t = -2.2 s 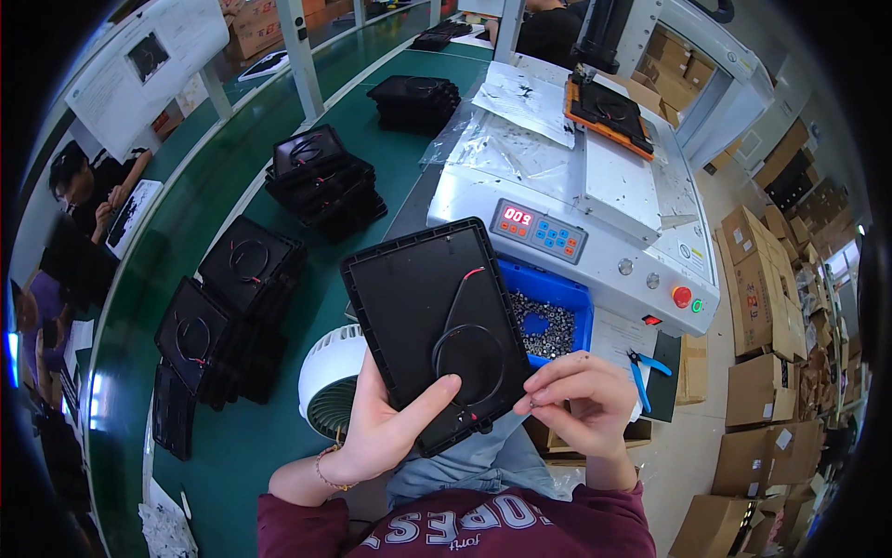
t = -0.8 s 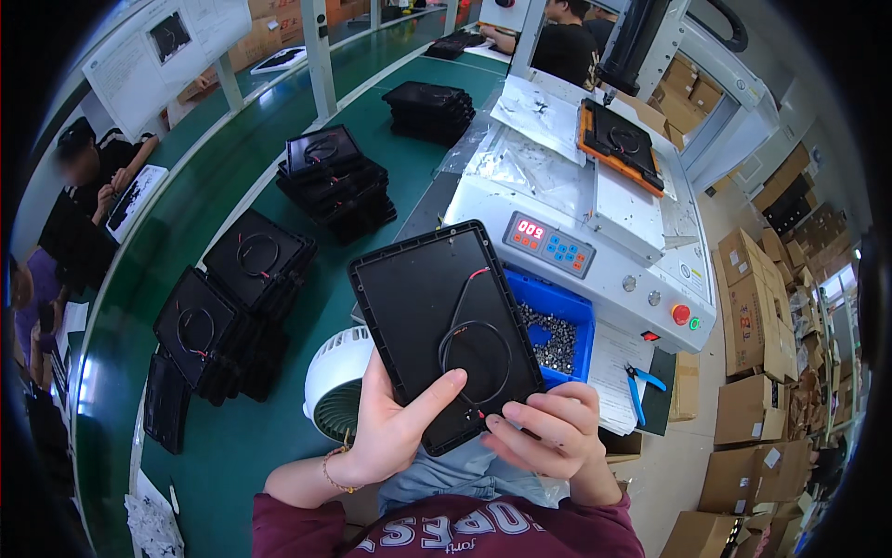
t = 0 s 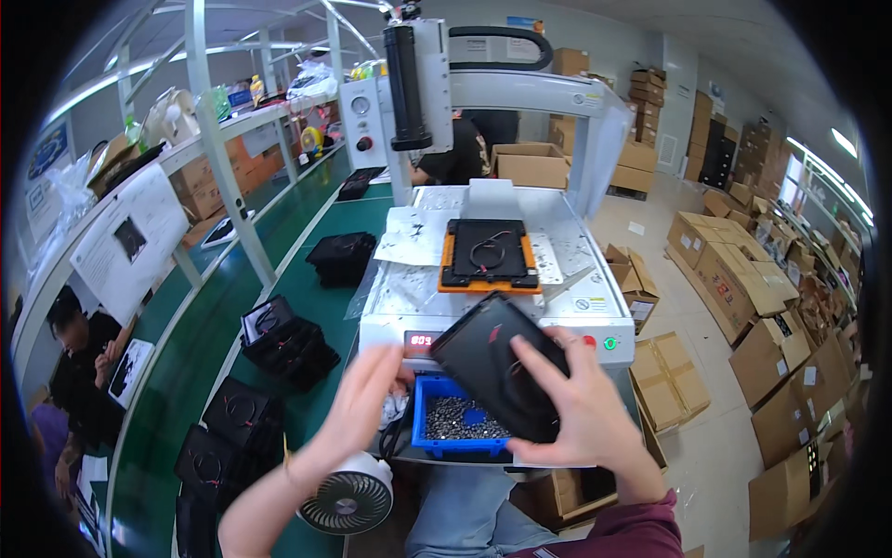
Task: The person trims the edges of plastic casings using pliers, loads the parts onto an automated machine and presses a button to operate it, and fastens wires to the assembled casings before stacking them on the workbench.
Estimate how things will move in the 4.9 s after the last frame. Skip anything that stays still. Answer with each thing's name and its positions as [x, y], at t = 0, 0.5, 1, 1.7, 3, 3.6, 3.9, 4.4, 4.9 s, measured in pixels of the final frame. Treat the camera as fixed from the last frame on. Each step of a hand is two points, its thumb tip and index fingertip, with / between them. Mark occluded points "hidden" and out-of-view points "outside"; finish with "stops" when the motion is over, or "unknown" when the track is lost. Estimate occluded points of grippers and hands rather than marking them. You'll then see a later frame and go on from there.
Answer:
black plastic casing with coiled wire: [505, 365] [655, 364] [527, 248] [470, 229] stops
black plastic casing with coiled wire: [488, 248] [491, 245] [423, 218] [352, 360] [474, 475] [476, 482] [407, 443] [335, 433] [324, 439]
left hand: [401, 354]/[417, 352] [529, 256]/[462, 221] [452, 243]/[376, 194] [377, 409]/[302, 318] [408, 448]/[420, 417] [411, 452]/[509, 464] [380, 468]/[444, 429] [357, 489]/[365, 397] [327, 487]/[353, 399]
right hand: [521, 441]/[528, 346] [638, 415]/[665, 346] [504, 278]/[560, 234] [508, 260]/[547, 234] [555, 420]/[520, 425] [514, 471]/[510, 457] [544, 464]/[544, 445] [440, 512]/[433, 480] [418, 496]/[412, 504]

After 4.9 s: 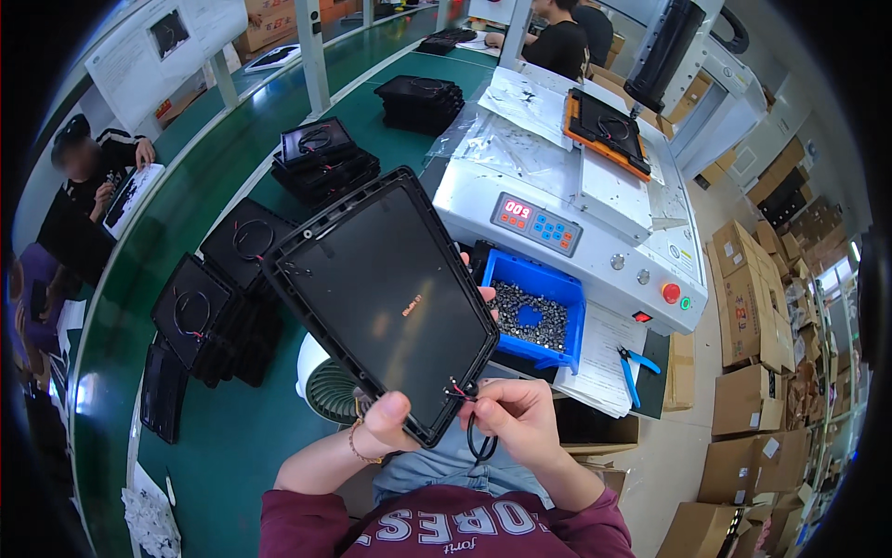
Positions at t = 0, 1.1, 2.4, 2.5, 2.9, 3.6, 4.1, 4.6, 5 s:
black plastic casing with coiled wire: [386, 301] [399, 326] [198, 331] [191, 358] [225, 529] outside stops
left hand: [400, 386]/[442, 255] [380, 416]/[395, 262] [158, 382]/[148, 342] [158, 409]/[147, 368] [213, 548]/[203, 532] outside/[211, 547] unknown
right hand: [475, 403]/[462, 411] [479, 392]/[469, 379] [483, 390]/[475, 394] [476, 399]/[468, 403] [450, 418]/[445, 417] [457, 426]/[452, 431] [482, 426]/[472, 427] [476, 431]/[471, 432] [470, 429]/[468, 431]

